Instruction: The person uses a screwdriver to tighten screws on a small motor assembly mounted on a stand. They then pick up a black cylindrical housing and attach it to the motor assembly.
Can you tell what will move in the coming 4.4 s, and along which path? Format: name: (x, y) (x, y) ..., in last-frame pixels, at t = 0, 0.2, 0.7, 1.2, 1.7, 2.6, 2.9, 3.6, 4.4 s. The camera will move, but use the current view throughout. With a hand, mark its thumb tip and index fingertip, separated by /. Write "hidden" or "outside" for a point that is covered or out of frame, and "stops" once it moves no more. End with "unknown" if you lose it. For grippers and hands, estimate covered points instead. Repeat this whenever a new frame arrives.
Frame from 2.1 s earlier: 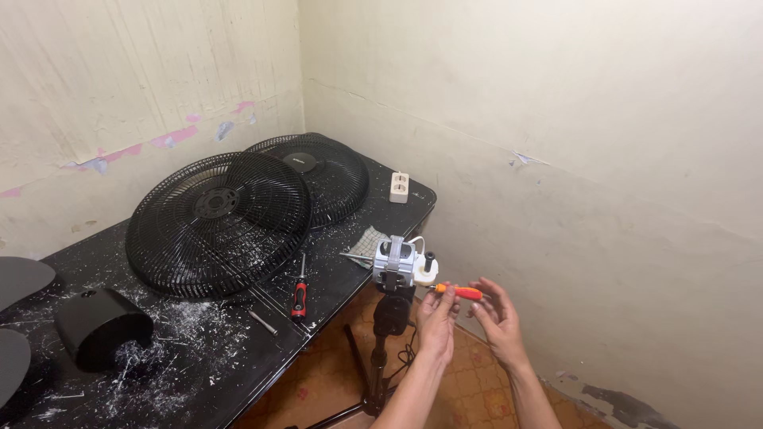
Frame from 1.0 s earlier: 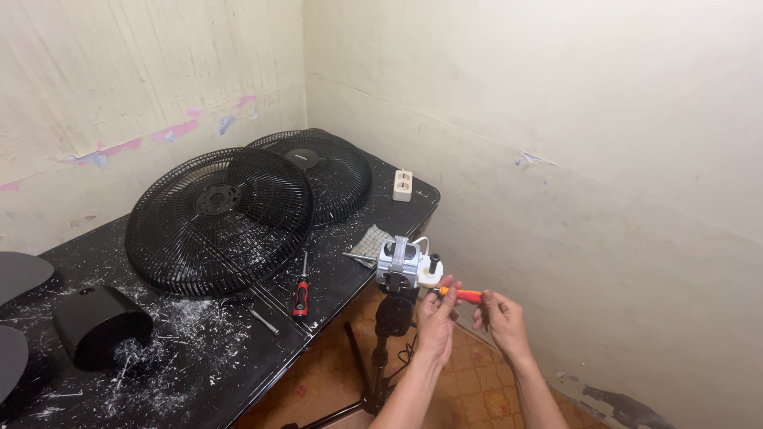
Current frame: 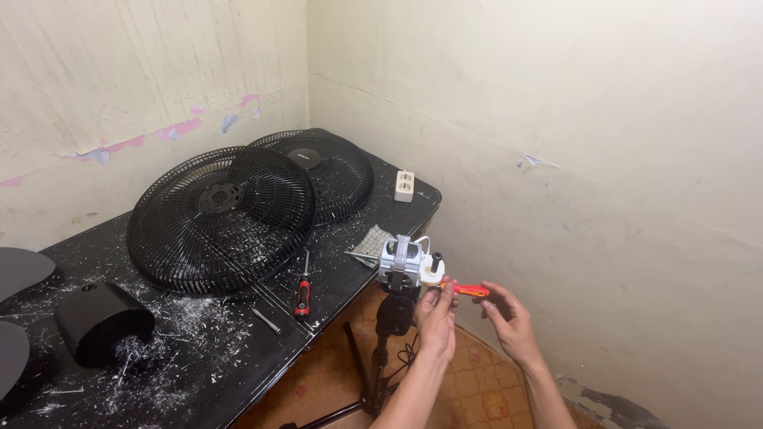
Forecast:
left hand: (449, 287)/(448, 279) (448, 287)/(449, 279) (447, 285)/(448, 278) (447, 286)/(448, 278) (446, 286)/(447, 279) (444, 283)/(447, 279) (445, 284)/(447, 279) (375, 280)/(358, 267) (394, 253)/(395, 237)
right hand: (484, 303)/(482, 283) (488, 297)/(483, 287) (484, 302)/(482, 284) (484, 289)/(473, 295) (485, 287)/(473, 301) (481, 299)/(477, 283) (483, 288)/(470, 295) (469, 299)/(471, 285) (452, 300)/(456, 292)

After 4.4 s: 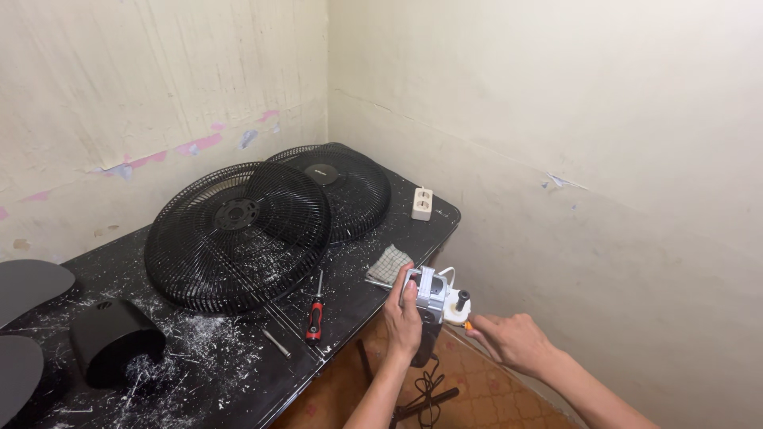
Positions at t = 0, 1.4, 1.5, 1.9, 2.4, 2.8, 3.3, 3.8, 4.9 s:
orange-red screwdriver: (471, 325) (480, 333) (477, 334) (476, 337) (478, 334) (478, 334) (503, 345) (522, 360) (509, 300)
fan motor assembly on black stand: (432, 296) (439, 307) (437, 306) (437, 304) (439, 308) (436, 302) (430, 301) (440, 294) (473, 317)
left hand: (409, 282)/(411, 264) (420, 294)/(422, 278) (418, 294)/(421, 277) (421, 294)/(422, 277) (424, 298)/(425, 281) (418, 301)/(410, 274) (451, 355)/(399, 323) (447, 347)/(424, 312) (451, 370)/(466, 330)
right hand: (471, 334)/(475, 324) (480, 329)/(491, 331) (478, 336)/(488, 330) (480, 338)/(489, 340) (489, 331)/(491, 334) (483, 340)/(484, 331) (499, 351)/(501, 340) (513, 359)/(515, 359) (479, 326)/(487, 291)

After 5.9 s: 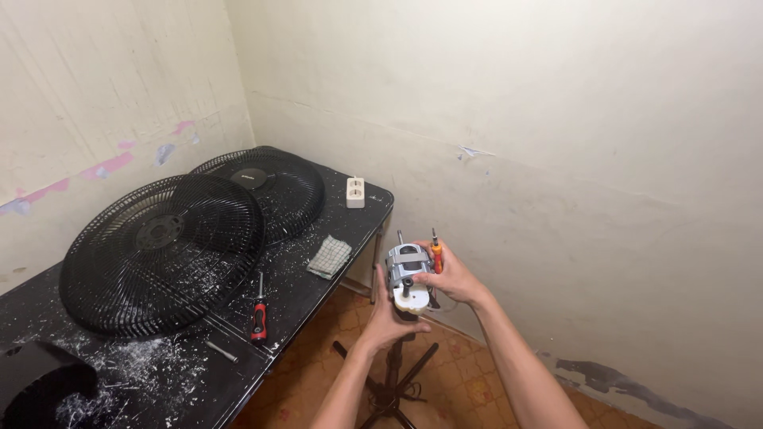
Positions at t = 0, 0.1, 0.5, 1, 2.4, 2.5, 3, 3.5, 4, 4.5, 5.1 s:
orange-red screwdriver: (436, 254) (439, 255) (476, 262) (440, 332) (200, 390) (197, 388) stops
left hand: (431, 328)/(378, 263) (429, 329)/(374, 260) (428, 315)/(388, 246) (423, 314)/(381, 271) (208, 389)/(200, 376) (210, 388)/(199, 375) (213, 385)/(195, 372) (212, 383)/(193, 369) (212, 381)/(193, 365) (212, 380)/(185, 361) outside
right hand: (413, 278)/(415, 246) (414, 275)/(418, 245) (472, 269)/(462, 258) (441, 326)/(439, 327) (215, 382)/(209, 360) (219, 382)/(211, 360) (219, 382)/(209, 356) (217, 380)/(210, 350) (240, 379)/(233, 350) (247, 402)/(247, 364) (264, 415)/(253, 363)

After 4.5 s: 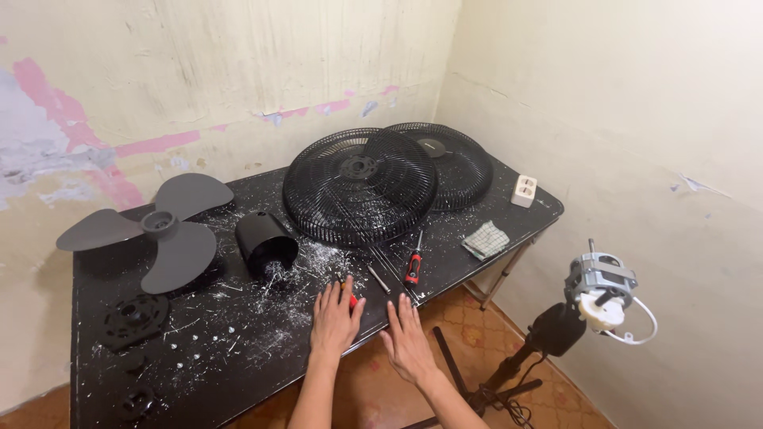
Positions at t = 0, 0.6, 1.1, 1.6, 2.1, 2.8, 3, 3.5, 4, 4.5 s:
small silver screw: (213, 334) (213, 334) (235, 326) (257, 319) (389, 349) (625, 402) (643, 420) (693, 420) (678, 409) (665, 400)
left hand: (362, 300)/(347, 275) (306, 318)/(292, 299) (237, 330)/(225, 326) (261, 320)/(264, 315) (439, 331)/(444, 325) (587, 377)/(609, 385) (609, 365)/(665, 378) (618, 350)/(697, 365) (605, 343)/(683, 356) (584, 334)/(669, 348)
right hand: (382, 332)/(392, 301) (388, 351)/(394, 303) (389, 352)/(394, 305) (391, 353)/(391, 305) (464, 346)/(466, 327) (611, 415)/(621, 404) outside/(630, 423) outside outside/(644, 423) outside

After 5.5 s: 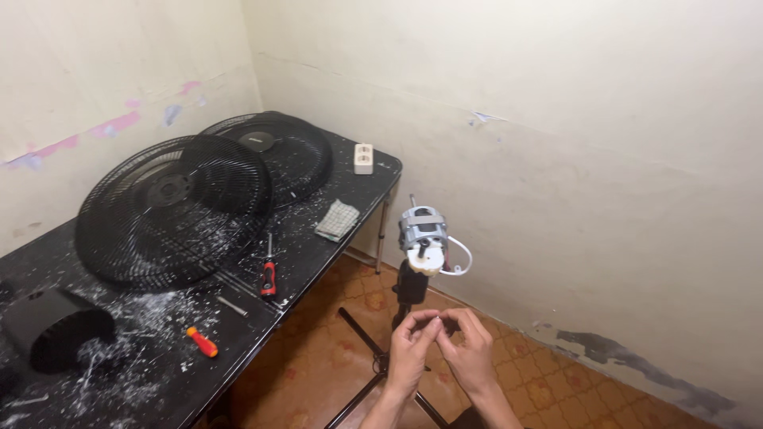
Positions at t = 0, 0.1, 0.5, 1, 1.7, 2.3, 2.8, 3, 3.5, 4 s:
orange-red screwdriver: (200, 341) (200, 341) (200, 341) (185, 326) (413, 348) (433, 349) (436, 323) (443, 327) (496, 300) (463, 281)
small silver screw: (438, 317) (424, 320) (411, 337) (418, 340) (450, 336) (459, 342) (441, 299) (444, 301) hidden hidden
left hand: (434, 324)/(436, 315) (416, 322)/(419, 314) (234, 314)/(225, 319) (193, 325)/(172, 319) (434, 336)/(443, 335) (454, 342)/(457, 351) (432, 301)/(444, 306) (436, 302)/(449, 305) (393, 274)/(403, 265) (400, 273)/(408, 269)
right hand: (437, 325)/(444, 316) (425, 327)/(431, 319) (413, 339)/(417, 332) (419, 346)/(422, 338) (454, 344)/(451, 340) (461, 349)/(459, 342) (441, 339)/(449, 328) (444, 340)/(448, 316) (479, 296)/(473, 295) (447, 276)/(442, 279)

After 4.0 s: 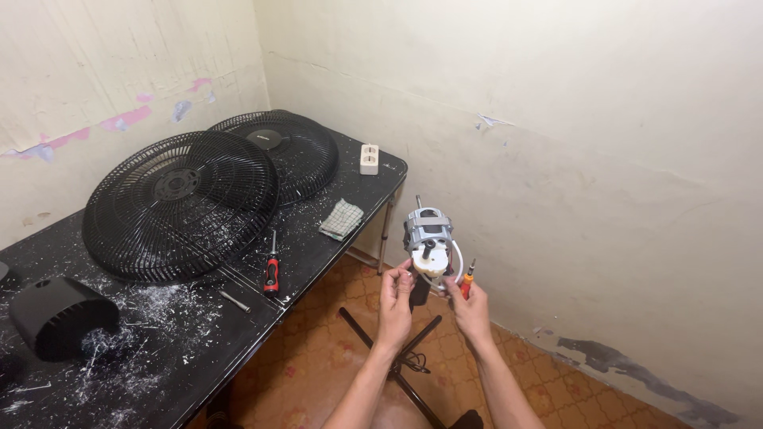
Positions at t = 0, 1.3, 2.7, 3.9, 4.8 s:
orange-red screwdriver: (466, 285) (454, 299) (464, 292) (465, 284) (466, 282)
left hand: (403, 275)/(411, 271) (425, 288)/(436, 286) (433, 291)/(423, 278) (428, 288)/(412, 280) (427, 288)/(424, 271)
right hand: (450, 280)/(445, 282) (436, 292)/(433, 284) (442, 292)/(439, 286) (439, 283)/(438, 287) (441, 281)/(440, 274)

